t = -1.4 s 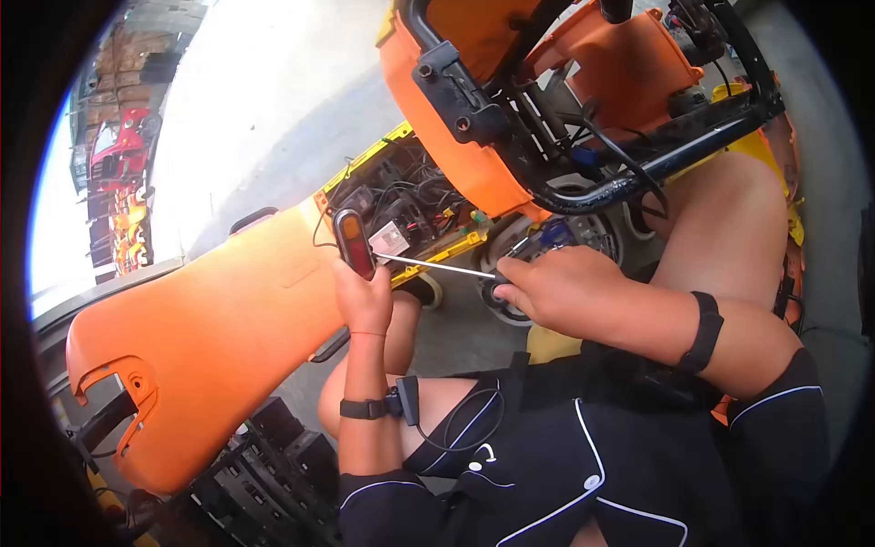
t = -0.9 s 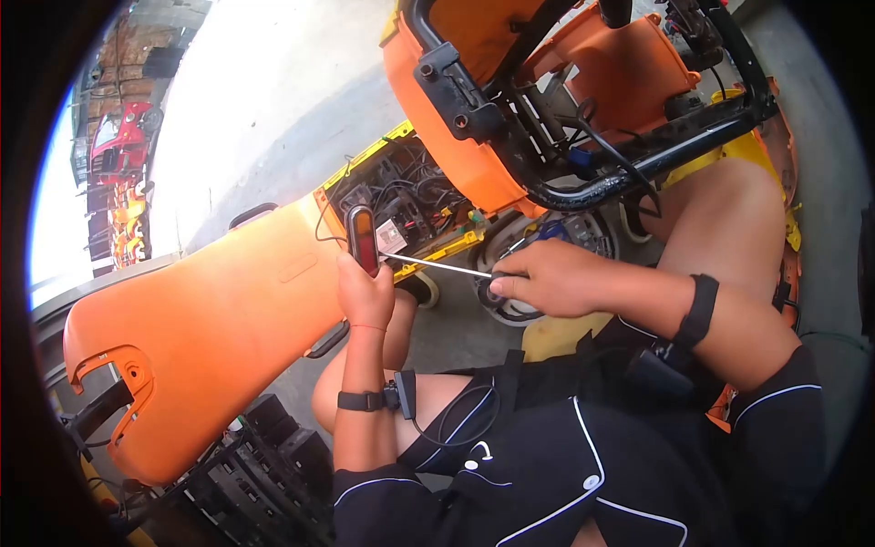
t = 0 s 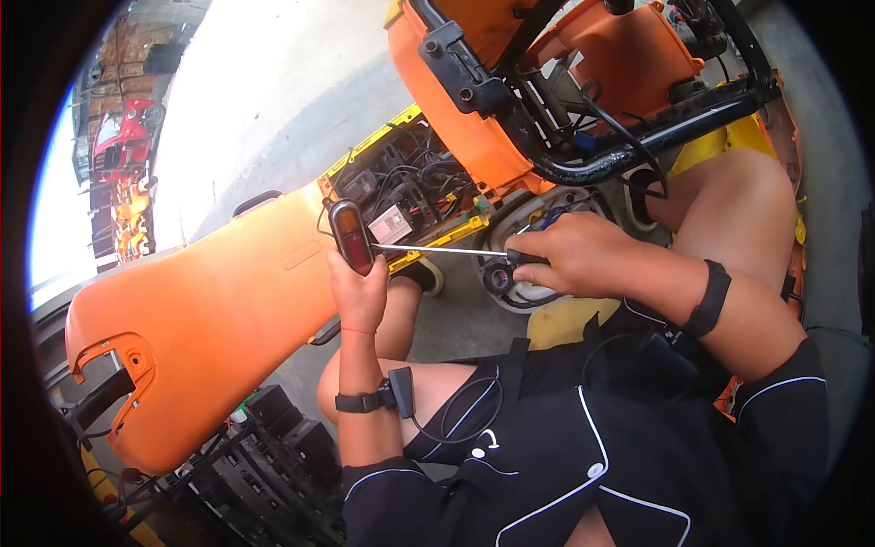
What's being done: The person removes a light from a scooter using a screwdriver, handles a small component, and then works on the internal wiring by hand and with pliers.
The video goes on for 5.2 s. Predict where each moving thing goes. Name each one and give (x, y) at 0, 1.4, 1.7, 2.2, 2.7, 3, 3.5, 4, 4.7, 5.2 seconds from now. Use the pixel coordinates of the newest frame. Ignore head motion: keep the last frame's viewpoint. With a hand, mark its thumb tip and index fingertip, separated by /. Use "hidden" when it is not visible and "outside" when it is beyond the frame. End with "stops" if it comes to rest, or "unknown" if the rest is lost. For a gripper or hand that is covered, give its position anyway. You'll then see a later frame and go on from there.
oval red and amber tail light: (351, 238) (350, 239) (350, 240) (350, 243) (347, 245) (360, 234) (386, 235) (382, 239) (372, 243) (371, 244)
long black-handled screwdriver: (462, 252) (471, 246) (472, 246) (474, 246) (471, 245) (476, 246) (493, 259) (482, 263) stops
left hand: (380, 256)/(357, 251) (383, 262)/(362, 239) (384, 264)/(361, 237) (385, 263)/(367, 247) (387, 263)/(373, 249) (389, 254)/(367, 244) (410, 259)/(389, 249) (400, 263)/(381, 256) stops
right hand: (523, 277)/(519, 252) (535, 264)/(528, 245) (537, 265)/(529, 245) (541, 263)/(532, 242) (545, 263)/(533, 239) (536, 267)/(534, 244) (543, 284)/(551, 270) (523, 284)/(532, 277) (534, 279)/(530, 262) (542, 280)/(534, 261)

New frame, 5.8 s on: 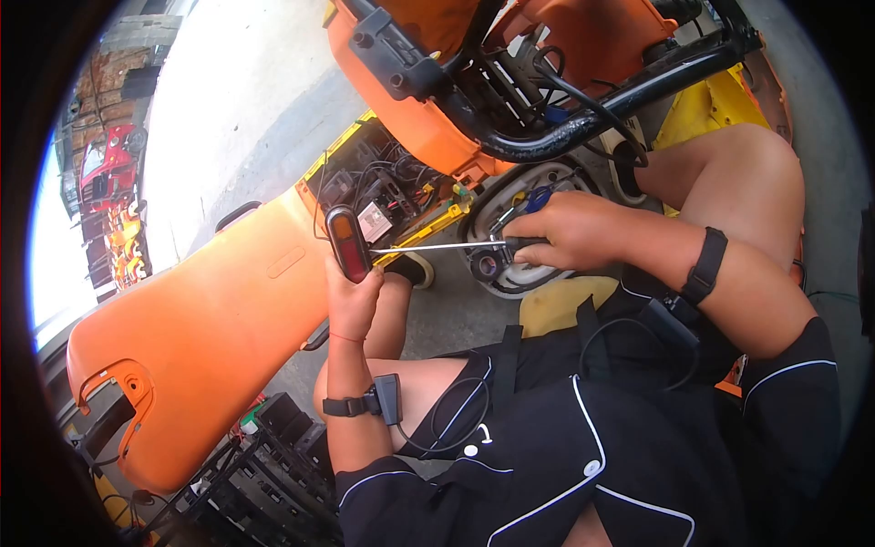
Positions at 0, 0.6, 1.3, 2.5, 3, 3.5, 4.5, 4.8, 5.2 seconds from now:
oval red and amber tail light: (349, 245) (351, 246) (341, 248) (294, 292) (298, 286) (276, 310) (281, 311) (274, 315) (319, 289)
long black-handled screwdriver: (461, 245) (464, 245) (462, 249) (434, 273) (427, 265) (426, 264) (427, 262) (413, 234) (379, 178)
left hand: (376, 265)/(357, 252) (382, 267)/(360, 252) (378, 271)/(353, 243) (346, 285)/(329, 272) (343, 281)/(325, 273) (307, 300)/(308, 286) (312, 301)/(310, 285) (300, 314)/(301, 281) (301, 291)/(346, 241)
right hand: (522, 262)/(515, 244) (527, 262)/(520, 244) (534, 267)/(523, 239) (527, 290)/(514, 257) (515, 276)/(497, 247) (508, 281)/(492, 254) (514, 268)/(477, 247) (506, 259)/(478, 232) (468, 273)/(465, 254)

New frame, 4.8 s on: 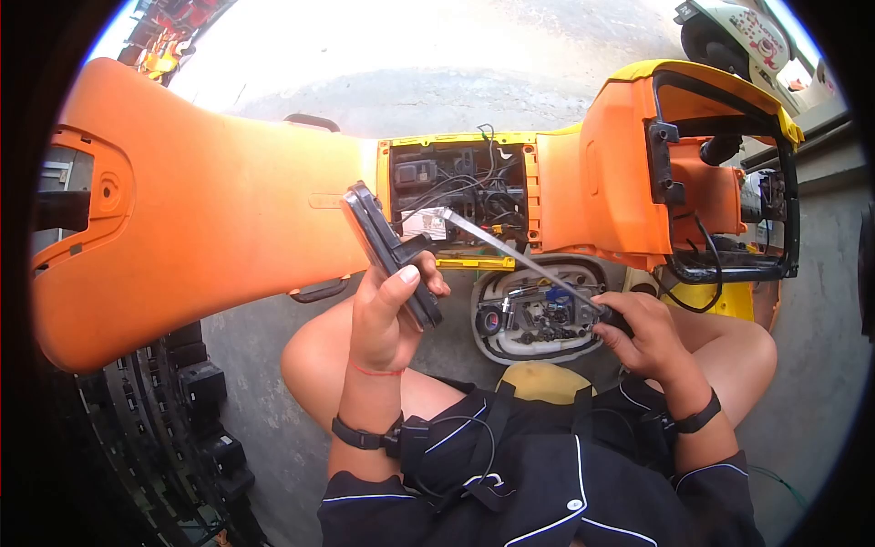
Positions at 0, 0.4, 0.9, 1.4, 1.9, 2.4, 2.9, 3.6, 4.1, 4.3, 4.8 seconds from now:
oval red and amber tail light: (391, 254) (476, 265) (480, 258) (454, 265) (480, 249) (472, 230) stops
long black-handled screwdriver: (536, 268) (568, 214) (555, 225) (547, 230) (548, 225) (545, 240) (531, 271) (545, 285) (555, 290) stops
left hand: (411, 271)/(418, 239) (443, 252)/(494, 237) (467, 252)/(476, 234) (455, 248)/(452, 240) (494, 243)/(485, 248) (446, 198)/(448, 195) (439, 226)/(444, 202) (441, 270)/(440, 253) (447, 279)/(446, 269) stops
right hand: (598, 328)/(598, 299) (592, 325)/(594, 310) (586, 325)/(589, 312) (578, 328)/(580, 317) (580, 308)/(584, 293) (587, 312)/(589, 292) (590, 330)/(594, 309) (613, 321)/(616, 302) (626, 318)/(627, 300) (631, 319)/(631, 300) (635, 326)/(635, 302)

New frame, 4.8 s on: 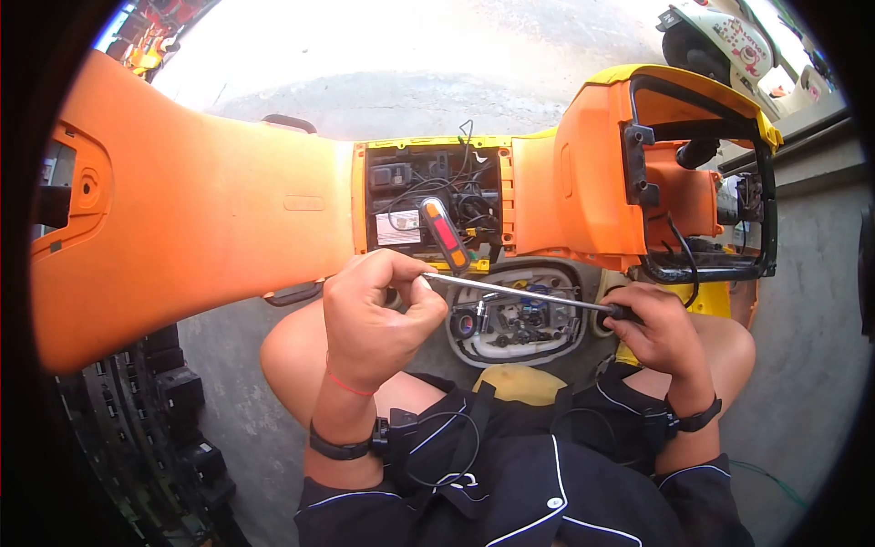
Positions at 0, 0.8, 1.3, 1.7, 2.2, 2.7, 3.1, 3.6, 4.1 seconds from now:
long black-handled screwdriver: (532, 295) (550, 298) (543, 299) (544, 297) (546, 295) (547, 290) (546, 297) (546, 294) (545, 287)
left hand: (423, 286)/(421, 275) (379, 251)/(378, 244) (426, 275)/(434, 260) (444, 279)/(445, 255) (447, 274)/(451, 247) (442, 267)/(450, 236) (446, 272)/(447, 259) (449, 263)/(450, 244) (439, 256)/(442, 231)

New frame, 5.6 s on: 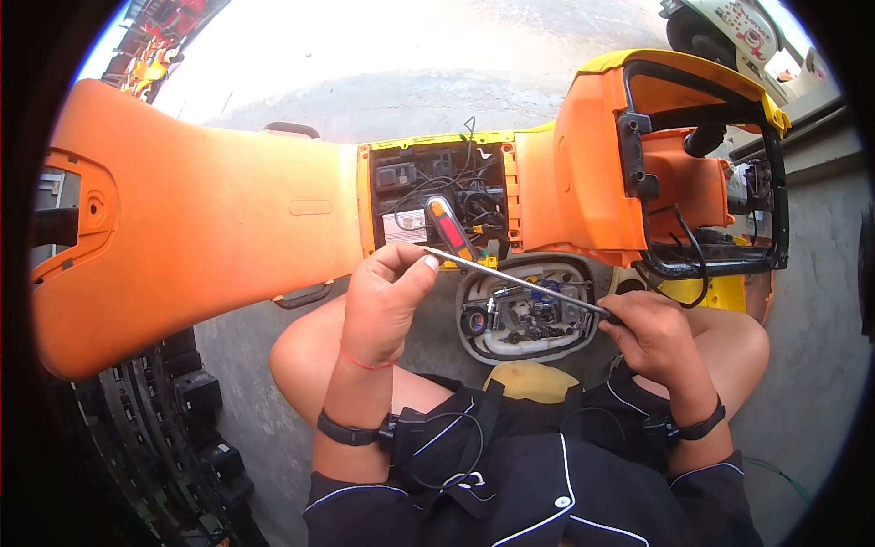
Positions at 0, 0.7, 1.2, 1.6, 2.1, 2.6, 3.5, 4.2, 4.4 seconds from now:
long black-handled screwdriver: (530, 286) (519, 287) (516, 283) (547, 232) (506, 286) (505, 283) (502, 287) (502, 283) (501, 280)
left hand: (429, 257)/(433, 252) (423, 258)/(421, 257) (417, 254)/(414, 253) (407, 251)/(413, 244) (410, 254)/(416, 239) (406, 257)/(412, 240) (401, 251)/(406, 247) stops
right hand: (608, 327)/(607, 305) (589, 334)/(587, 314) (588, 323)/(586, 301) (592, 312)/(593, 285) (574, 338)/(570, 310) (573, 332)/(570, 304) (568, 338)/(566, 310) (565, 340)/(561, 313) (569, 331)/(567, 302)

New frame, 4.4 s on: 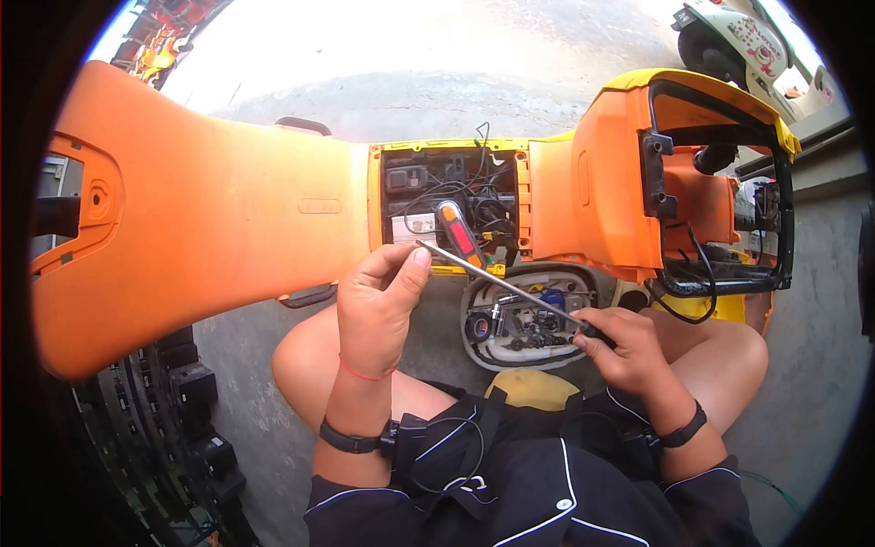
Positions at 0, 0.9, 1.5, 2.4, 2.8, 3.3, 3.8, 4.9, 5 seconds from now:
long black-handled screwdriver: (515, 290) (505, 303) (507, 303) (505, 295) (501, 297) (526, 273) (492, 283) (493, 292) (494, 291)
left hand: (420, 258)/(426, 247) (416, 269)/(420, 260) (413, 260)/(421, 250) (434, 261)/(438, 247) (410, 249)/(417, 242) (386, 251)/(398, 238) (492, 283)/(508, 275) (403, 258)/(389, 252) (405, 260)/(391, 252)
right hand: (580, 343)/(579, 314) (571, 369)/(559, 351) (582, 373)/(557, 373) (558, 358)/(559, 328) (557, 359)/(556, 331) (585, 366)/(553, 355) (559, 361)/(521, 361) (552, 349)/(549, 324) (554, 345)/(553, 319)

